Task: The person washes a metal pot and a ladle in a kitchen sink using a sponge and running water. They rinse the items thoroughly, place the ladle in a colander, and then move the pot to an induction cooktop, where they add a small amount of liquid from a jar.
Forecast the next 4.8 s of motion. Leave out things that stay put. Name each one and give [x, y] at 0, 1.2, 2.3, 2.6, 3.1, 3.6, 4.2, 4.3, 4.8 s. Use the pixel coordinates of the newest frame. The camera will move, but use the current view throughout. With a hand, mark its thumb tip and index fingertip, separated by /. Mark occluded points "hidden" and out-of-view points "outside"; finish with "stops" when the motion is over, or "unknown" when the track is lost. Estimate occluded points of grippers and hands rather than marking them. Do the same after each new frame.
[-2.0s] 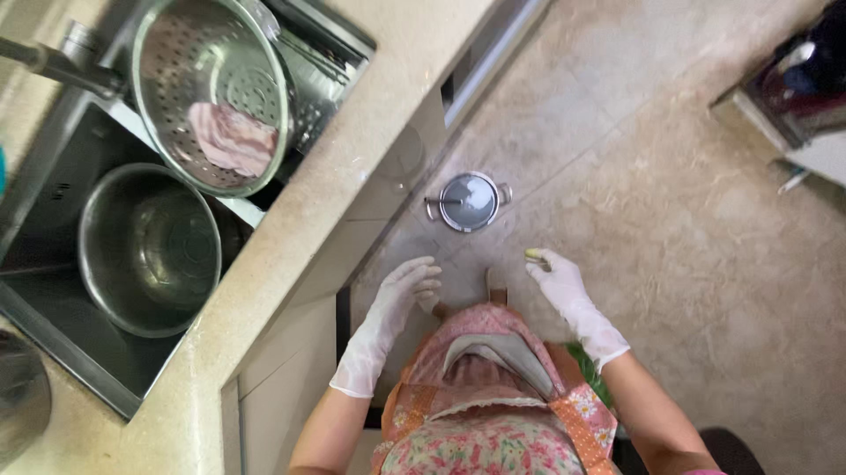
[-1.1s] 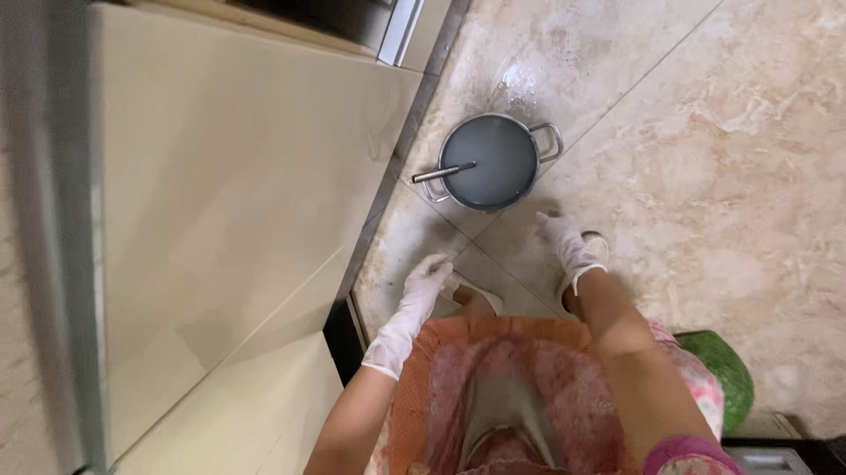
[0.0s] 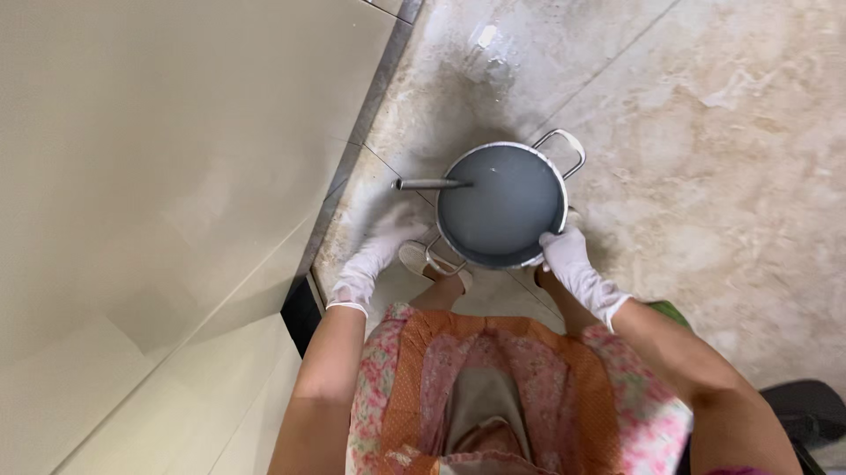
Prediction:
two-handled steel pot: [502, 206] outside outside outside outside outside stops
large steel basin: outside outside outside outside outside hidden hidden hidden [545, 185]
left hand: [424, 229]/[419, 204] outside outside outside outside outside outside outside [402, 427]/[390, 389]
right hand: [544, 234]/[541, 233] outside outside outside outside unknown

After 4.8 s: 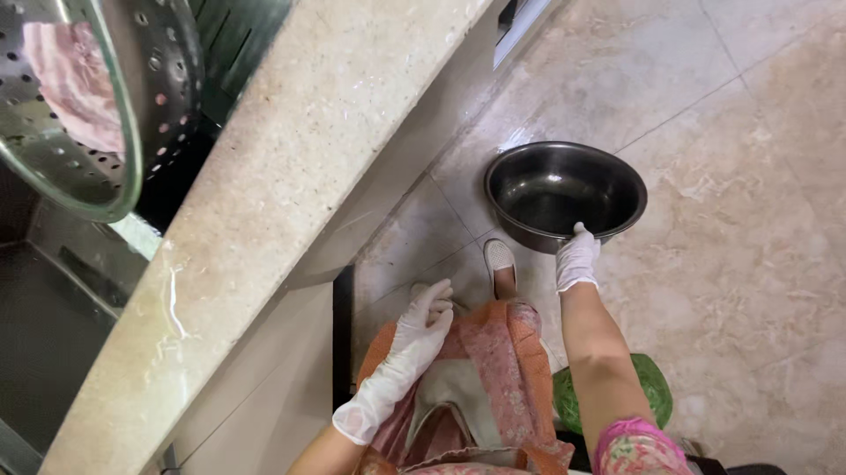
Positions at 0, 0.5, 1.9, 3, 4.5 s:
large steel basin: [564, 195] [509, 209] hidden hidden hidden
metal sink strainer basket: [114, 205] [114, 205] [114, 205] [168, 175] outside
left hand: [448, 314]/[446, 284] [372, 361]/[365, 328] outside outside outside
right hand: [584, 216]/[598, 216] [447, 287]/[442, 271] outside [195, 213]/[215, 194] outside

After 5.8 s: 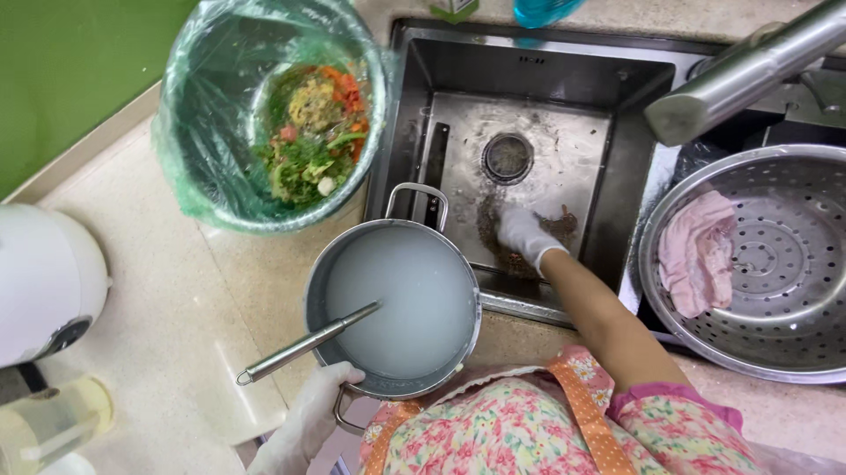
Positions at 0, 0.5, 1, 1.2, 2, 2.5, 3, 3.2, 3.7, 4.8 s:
two-handled steel pot: [393, 309] [472, 190] [468, 173] [463, 170] [486, 137] [497, 146] [507, 176] [515, 184] stops
steel ladle: [321, 336] [321, 336] [437, 196] [478, 228] [545, 166] [537, 166] [531, 167] [521, 192] [527, 168] [527, 207]
left hand: [356, 372]/[371, 372] [431, 232]/[429, 223] [433, 204]/[398, 163] [427, 203]/[396, 156] [443, 193]/[411, 132] [454, 196]/[411, 135] [469, 213]/[455, 186] [475, 216]/[460, 193] [475, 216]/[453, 188] [481, 213]/[453, 183]
right hand: [502, 228]/[504, 216] [566, 174]/[561, 165] [447, 172]/[442, 168] [468, 197]/[474, 184] [533, 165]/[548, 162] [565, 164]/[566, 156] [544, 198]/[551, 170] [536, 213]/[534, 181] [535, 219]/[530, 184] [550, 228]/[546, 191]

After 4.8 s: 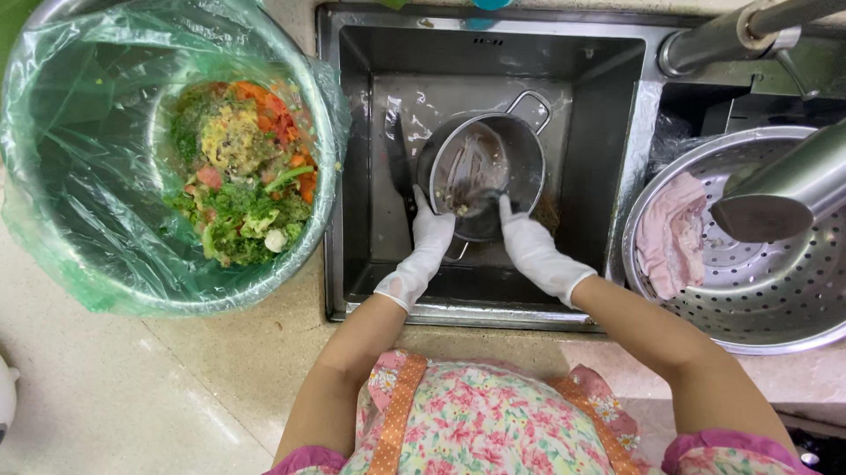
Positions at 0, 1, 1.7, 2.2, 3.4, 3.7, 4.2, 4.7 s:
two-handled steel pot: [482, 175] [490, 180] [490, 179] [499, 186] [499, 182] [505, 185] [491, 179] [492, 184]
steel ladle: [500, 205] [498, 172] [491, 184] [509, 165] [520, 176] [514, 190] [506, 227] [498, 224]
left hand: [449, 211]/[413, 180] [451, 219]/[418, 187] [452, 219]/[419, 182] [455, 224]/[426, 180] [456, 221]/[426, 174] [465, 230]/[436, 178] [452, 216]/[420, 172] [454, 220]/[426, 171]
right hand: [524, 219]/[514, 180] [506, 205]/[500, 160] [504, 203]/[498, 163] [530, 198]/[520, 155] [526, 214]/[528, 170] [513, 216]/[516, 218] [495, 220]/[492, 202] [487, 220]/[486, 197]

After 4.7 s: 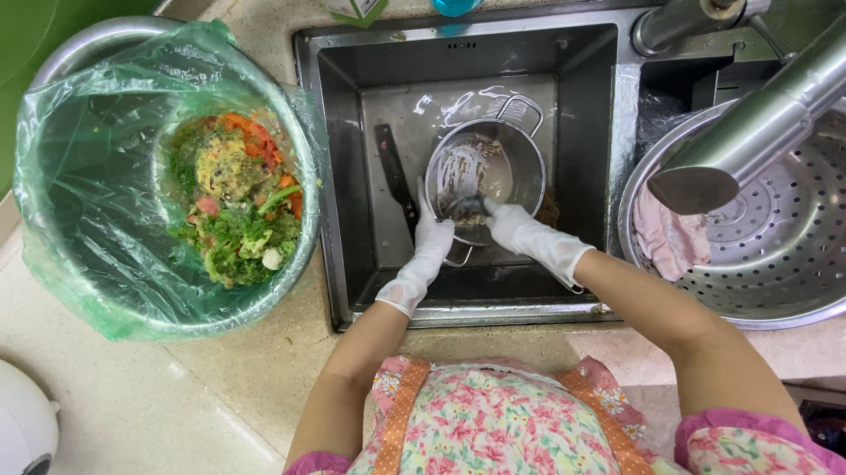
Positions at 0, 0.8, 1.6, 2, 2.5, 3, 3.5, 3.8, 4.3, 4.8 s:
two-handled steel pot: [484, 181] [497, 181] [494, 181] [489, 187] [492, 201] [478, 186] [464, 182] [473, 176] [476, 180] [483, 188]
steel ladle: [496, 219] [482, 200] [507, 211] [517, 225] [514, 235] [447, 219] [470, 208] [450, 214] [470, 216] [473, 217]
left hand: [450, 220]/[417, 175] [457, 222]/[429, 173] [454, 226]/[429, 175] [490, 261]/[480, 247] [487, 135]/[466, 130] [415, 189]/[422, 206] [396, 191]/[405, 206] [409, 196]/[420, 209] [411, 201]/[416, 219] [417, 203]/[424, 219]
right hand: [484, 216]/[482, 194] [475, 190]/[468, 194] [518, 223]/[503, 185] [513, 212]/[519, 191] [508, 231]/[508, 229] [448, 199]/[444, 198] [467, 199]/[471, 180] [444, 192]/[440, 199] [467, 213]/[470, 181] [478, 201]/[476, 155]

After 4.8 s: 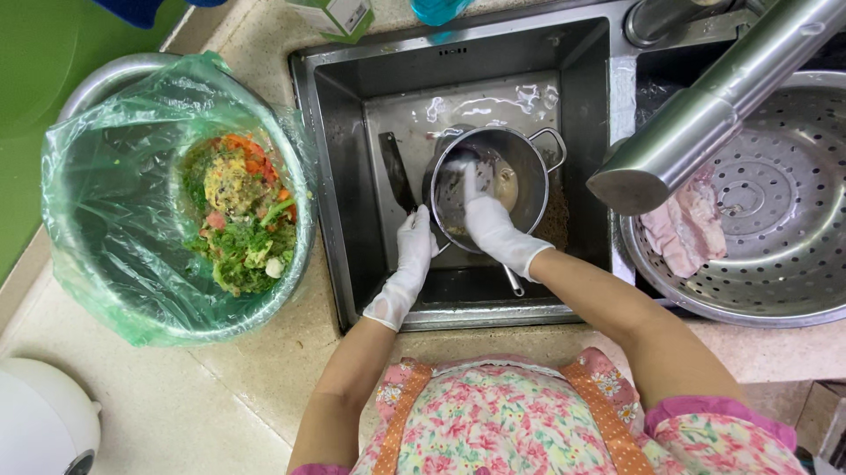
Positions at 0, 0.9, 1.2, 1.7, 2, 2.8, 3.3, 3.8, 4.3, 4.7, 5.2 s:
two-handled steel pot: [488, 189] [494, 190] [495, 196] [494, 197] [494, 199] [494, 198] [496, 197] [493, 197] [493, 199] [487, 201] [173, 210]
steel ladle: [480, 218] [486, 191] [530, 222] [487, 222] [497, 231] [496, 207] [522, 220] [508, 228] [537, 222] [664, 240] [572, 255]
left hand: [423, 206]/[430, 221] [428, 203]/[436, 220] [429, 209]/[439, 225] [427, 206]/[436, 221] [424, 203]/[432, 210] [426, 207]/[438, 224] [427, 207]/[435, 222] [424, 202]/[430, 212] [453, 223]/[443, 224] [421, 241]/[419, 228] [138, 340]/[140, 363]
right hand: [484, 202]/[480, 156] [499, 201]/[484, 159] [531, 206]/[541, 166] [477, 213]/[475, 212] [505, 235]/[499, 217] [505, 219]/[497, 176] [526, 222]/[518, 184] [521, 239]/[511, 207] [536, 217]/[535, 182] [651, 259]/[675, 200] [573, 247]/[556, 219]

